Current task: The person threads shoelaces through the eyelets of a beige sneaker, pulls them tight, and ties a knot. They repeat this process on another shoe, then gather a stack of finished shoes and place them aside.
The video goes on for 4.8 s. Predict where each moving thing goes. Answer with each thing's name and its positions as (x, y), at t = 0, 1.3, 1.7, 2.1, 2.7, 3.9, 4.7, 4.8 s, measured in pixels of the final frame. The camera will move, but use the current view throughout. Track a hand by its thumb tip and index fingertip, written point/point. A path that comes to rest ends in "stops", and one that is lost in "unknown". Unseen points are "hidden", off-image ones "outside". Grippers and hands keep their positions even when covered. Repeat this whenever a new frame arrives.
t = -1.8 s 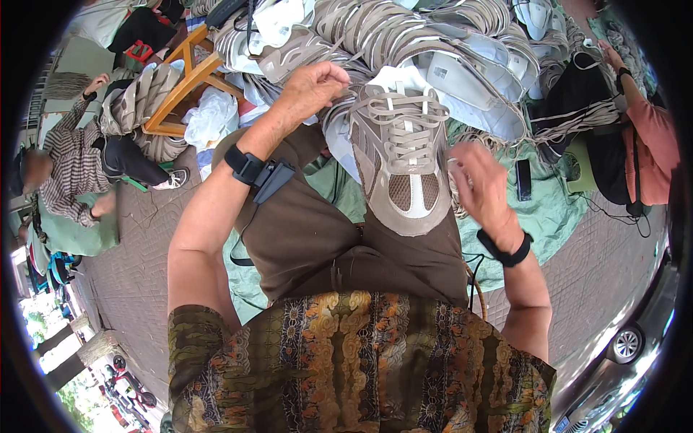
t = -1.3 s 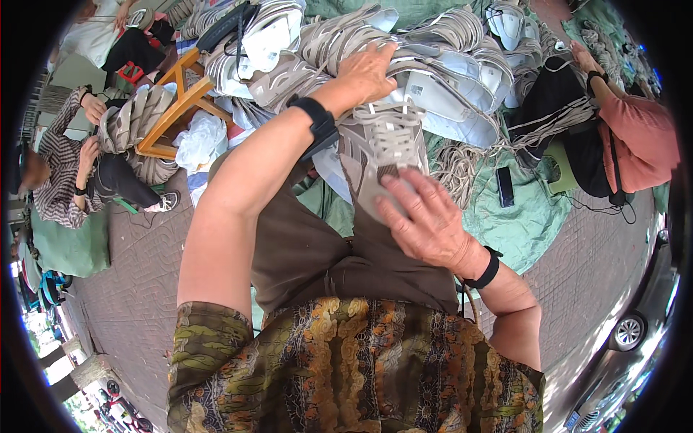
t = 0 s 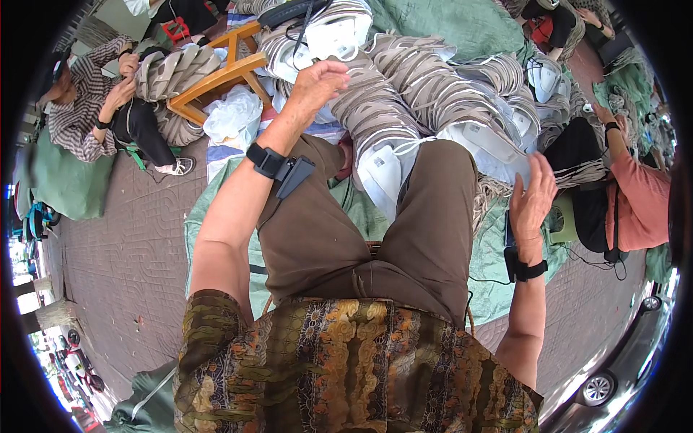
stack of unlaced beige shoe uppers: (375, 128) (387, 117) (388, 118) (397, 116) (364, 86) (339, 136) (383, 146) (386, 145)
left hand: (342, 78)/(348, 72) (328, 56)/(329, 60) (334, 57)/(345, 63) (347, 48)/(357, 55) (250, 10)/(270, 5) (279, 27)/(288, 14) (346, 23)/(359, 20) (350, 24)/(363, 21)
right hand: (518, 175)/(526, 155) (435, 144)/(436, 115) (430, 153)/(438, 124) (438, 140)/(435, 125) (440, 152)/(432, 123) (387, 166)/(380, 154) (445, 197)/(451, 160) (445, 196)/(451, 163)

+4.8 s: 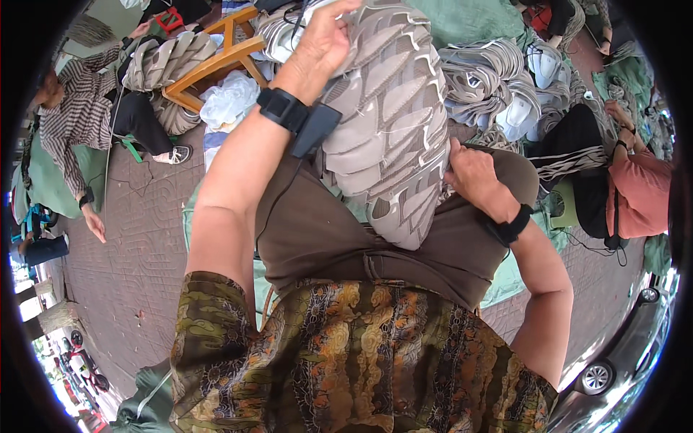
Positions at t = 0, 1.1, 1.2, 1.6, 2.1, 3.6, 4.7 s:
stack of unlaced beige shoe uppers: (390, 124) (401, 118) (405, 115) (418, 132) (410, 106) (434, 155) (414, 149)
left hand: (352, 4)/(365, 1) (367, 12)/(376, 8) (383, 26)/(389, 17) (409, 72)/(402, 42) (475, 153)/(455, 95) (447, 87)/(462, 87) (447, 76)/(439, 80)
right hand: (448, 177)/(455, 144) (424, 178)/(434, 159) (431, 184)/(438, 171) (474, 172)/(472, 162) (424, 41)/(431, 37) (493, 97)/(481, 67) (439, 88)/(429, 83)

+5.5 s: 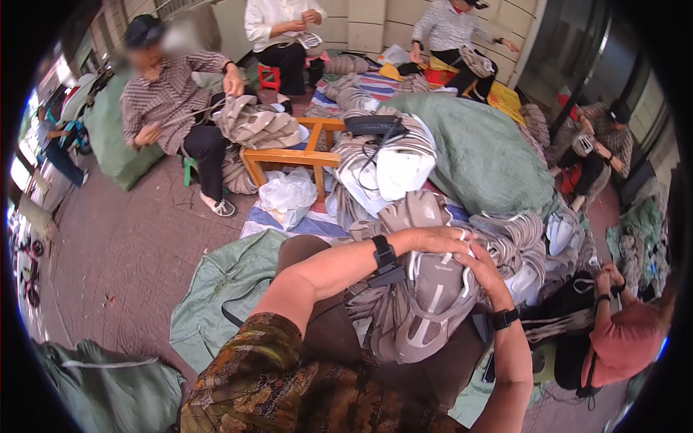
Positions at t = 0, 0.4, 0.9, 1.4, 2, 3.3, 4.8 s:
stack of unlaced beige shoe uppers: (424, 303) (420, 303) (424, 306) (432, 313) (420, 305) (469, 287) (471, 296)
brown patterned bag with black strap: hidden hidden hidden hidden hidden (261, 324) (301, 300)
left hand: (467, 251)/(474, 238) (469, 247)/(467, 253) (463, 256)/(467, 249) (476, 261)/(479, 250) (458, 250)/(456, 251) (337, 354)/(346, 346) (297, 308)/(293, 307)
right hand: (457, 256)/(455, 239) (471, 254)/(472, 244) (453, 239)/(445, 229) (461, 238)/(456, 232) (455, 233)/(454, 233) (505, 216)/(501, 219) (507, 224)/(500, 226)

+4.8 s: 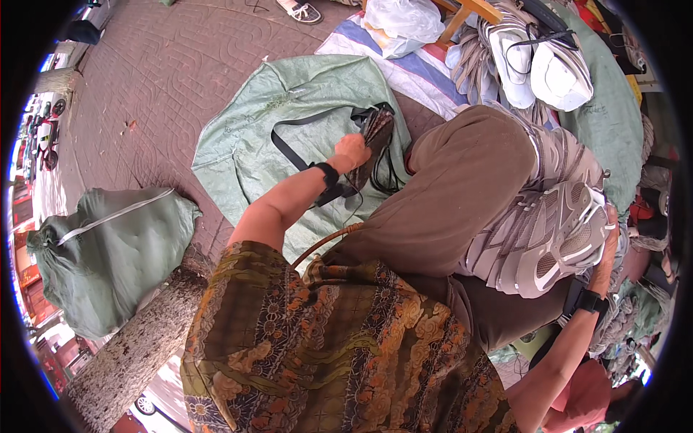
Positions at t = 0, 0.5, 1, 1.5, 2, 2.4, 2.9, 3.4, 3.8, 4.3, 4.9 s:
stack of unlaced beige shoe uppers: (545, 240) (541, 247) (530, 234) (533, 230) (535, 232) (534, 233) (532, 236) (526, 232) (525, 226) (525, 216) (524, 216)
brown patterned bag with black strap: (372, 143) (431, 102) (424, 95) hidden hidden hidden hidden hidden hidden hidden hidden
left hand: (366, 150)/(360, 148) (420, 118)/(416, 118) (408, 109)/(405, 98) (537, 174)/(551, 167) (570, 204)/(584, 180) (574, 195)/(590, 179) (576, 179)/(591, 178) (565, 179)/(583, 193) (559, 171)/(573, 177) (551, 166)/(566, 176) (565, 168)/(582, 175)
right hand: (611, 212)/(602, 204) (612, 218)/(599, 214) (602, 208)/(596, 200) (602, 200)/(591, 187) (601, 219)/(602, 199) (562, 213)/(601, 201) (559, 211)/(599, 203) (557, 206)/(593, 196) (567, 197)/(591, 183) (570, 182)/(579, 162) (560, 180)/(586, 165)

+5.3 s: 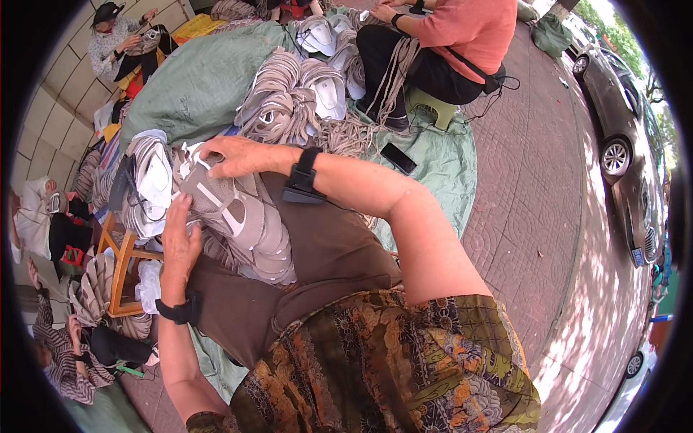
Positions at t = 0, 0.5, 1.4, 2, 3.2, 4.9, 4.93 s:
stack of unlaced beige shoe uppers: (238, 219) (230, 206) stops
flat beige shoelace: hidden hidden hidden (345, 208) (349, 206) (299, 268) (291, 284)
left hand: (191, 226)/(189, 198) (225, 300)/(221, 279) (218, 298)/(216, 289) (220, 296)/(219, 289) (321, 272)/(311, 239) (173, 410)/(169, 398) (195, 402)/(187, 390)
right hand: (215, 179)/(204, 160) (350, 163)/(344, 157) (355, 212)/(354, 211) (342, 208)/(342, 211) (330, 264)/(330, 263) (332, 221)/(306, 205) (320, 240)/(288, 223)

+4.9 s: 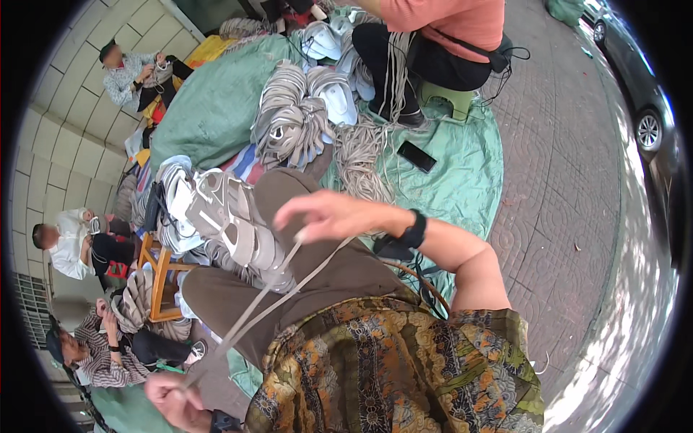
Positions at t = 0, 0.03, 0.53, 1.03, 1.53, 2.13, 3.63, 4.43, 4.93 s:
stack of unlaced beige shoe uppers: (238, 227) (238, 227) (238, 227) (238, 227) (238, 227) (238, 227) (244, 226) (254, 236) (261, 222)
flat beige shoelace: (271, 287) (263, 301) (251, 327) (244, 285) (263, 301) (282, 318) (302, 305) (295, 320) (310, 310)
left hand: (169, 387)/(170, 379) (185, 383)/(184, 375) (220, 363)/(221, 349) (168, 388)/(168, 379) (177, 402)/(175, 396) (195, 418)/(194, 415) (205, 216)/(196, 202) (215, 217)/(204, 206) (211, 208)/(209, 191)
right hand: (304, 243)/(282, 229) (288, 263)/(263, 247) (274, 322)/(278, 320) (392, 118)/(391, 121) (432, 105)/(433, 104) (462, 92)/(456, 89) (242, 213)/(241, 213) (250, 212)/(244, 216) (252, 200)/(257, 201)

